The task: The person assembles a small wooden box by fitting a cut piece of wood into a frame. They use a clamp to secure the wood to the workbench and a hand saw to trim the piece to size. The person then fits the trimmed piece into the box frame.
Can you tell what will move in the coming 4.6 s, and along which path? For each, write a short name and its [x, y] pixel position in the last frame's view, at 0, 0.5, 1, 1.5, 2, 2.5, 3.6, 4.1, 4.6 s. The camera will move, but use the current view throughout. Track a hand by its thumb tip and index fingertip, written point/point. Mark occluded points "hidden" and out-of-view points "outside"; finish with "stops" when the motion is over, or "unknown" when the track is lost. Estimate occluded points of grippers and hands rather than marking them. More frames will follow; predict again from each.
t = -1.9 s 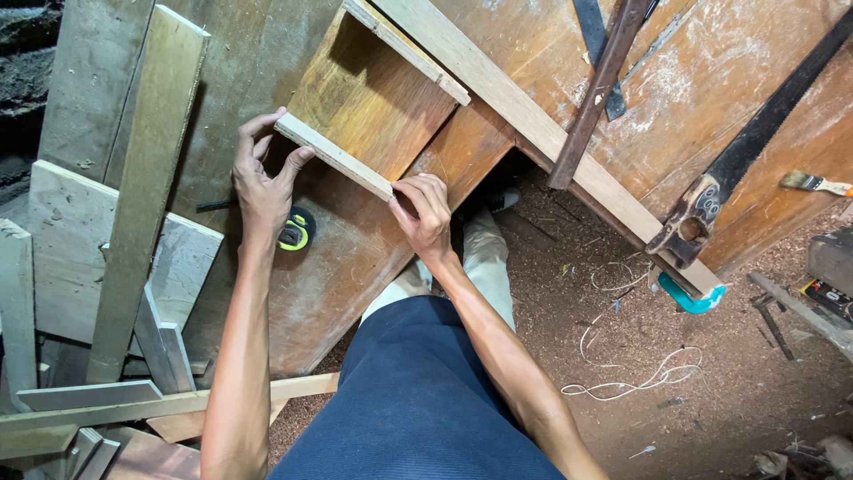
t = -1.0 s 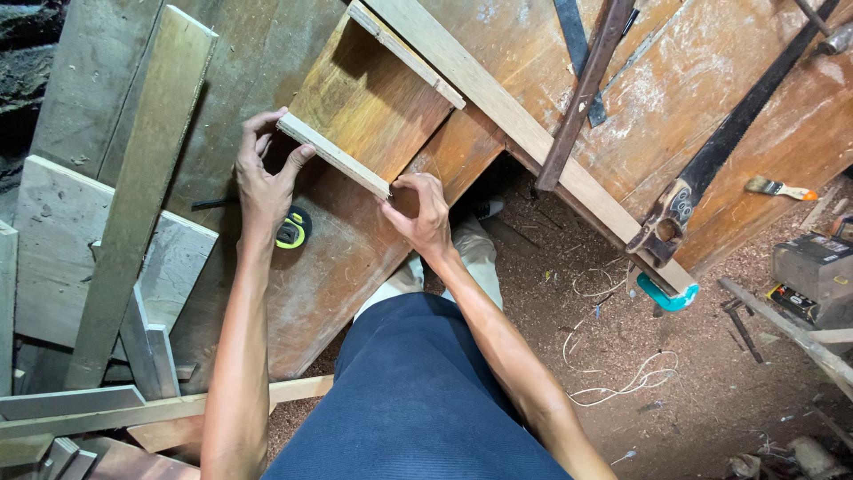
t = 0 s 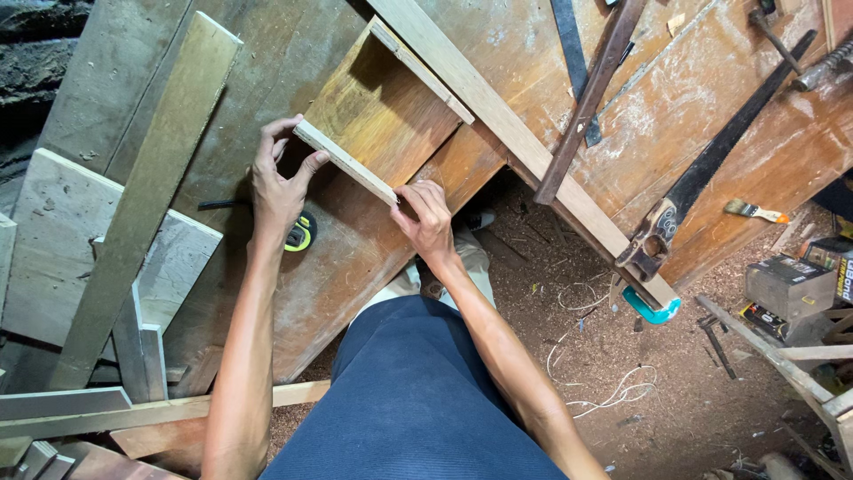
short light wooden strip: [346, 163] [349, 179] [351, 174] [348, 170] [418, 184] [526, 233] [624, 262] [642, 246] [642, 246]
teal C-clamp: [650, 309] [650, 309] [650, 309] [650, 309] [650, 309] [650, 309] [650, 309] [639, 313] [652, 328]
left hand: [329, 154]/[298, 118] [326, 174]/[293, 145] [327, 173]/[294, 141] [325, 171]/[292, 140] [410, 184]/[387, 173] [579, 247]/[574, 234] [707, 280]/[690, 264] [677, 357]/[701, 326] [649, 338]/[671, 311]
right hand: [393, 205]/[399, 190] [395, 215]/[402, 197] [396, 212]/[401, 194] [395, 211]/[398, 194] [480, 220]/[472, 210] [580, 297]/[574, 289] [603, 315]/[597, 313] [599, 311]/[595, 306] [597, 296]/[594, 289]

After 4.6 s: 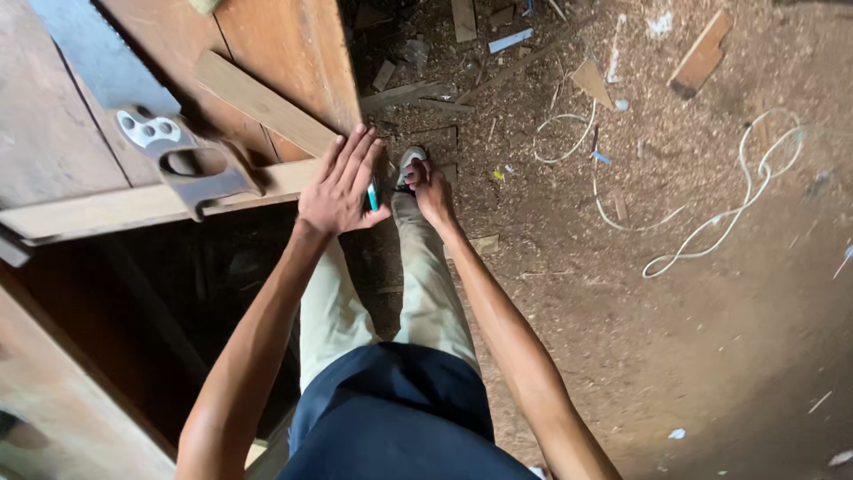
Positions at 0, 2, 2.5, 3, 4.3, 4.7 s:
teal C-clamp: [373, 195] [369, 132] [356, 85] [353, 106] [354, 110] [367, 122]
left hand: [399, 205]/[376, 136] [386, 167]/[363, 154] unknown
right hand: [420, 169]/[410, 164] [416, 136]/[395, 92] [376, 93]/[374, 107] [362, 72]/[359, 84] [393, 78]/[377, 92] [414, 97]/[393, 111]

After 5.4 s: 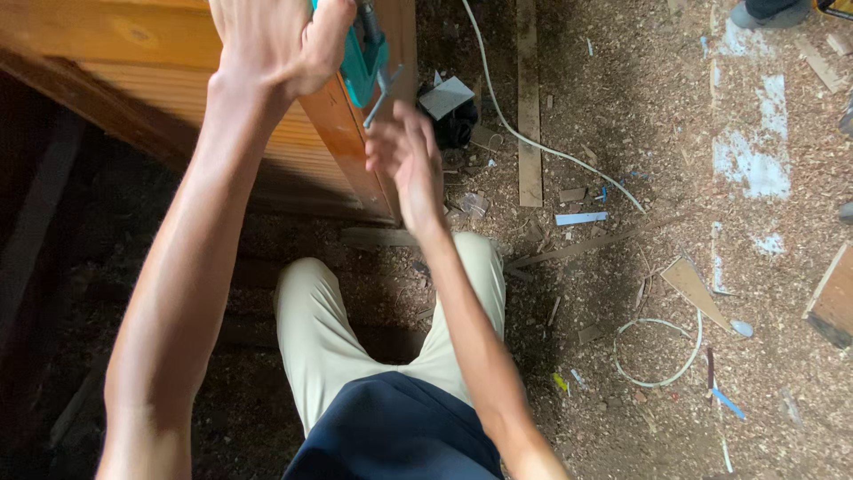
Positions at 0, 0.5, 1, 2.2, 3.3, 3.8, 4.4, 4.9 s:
teal C-clamp: [366, 137] [361, 190] [289, 278] [180, 328] outside outside outside outside
right hand: [404, 129]/[391, 118] [420, 188]/[418, 168] [564, 385]/[590, 159] unknown

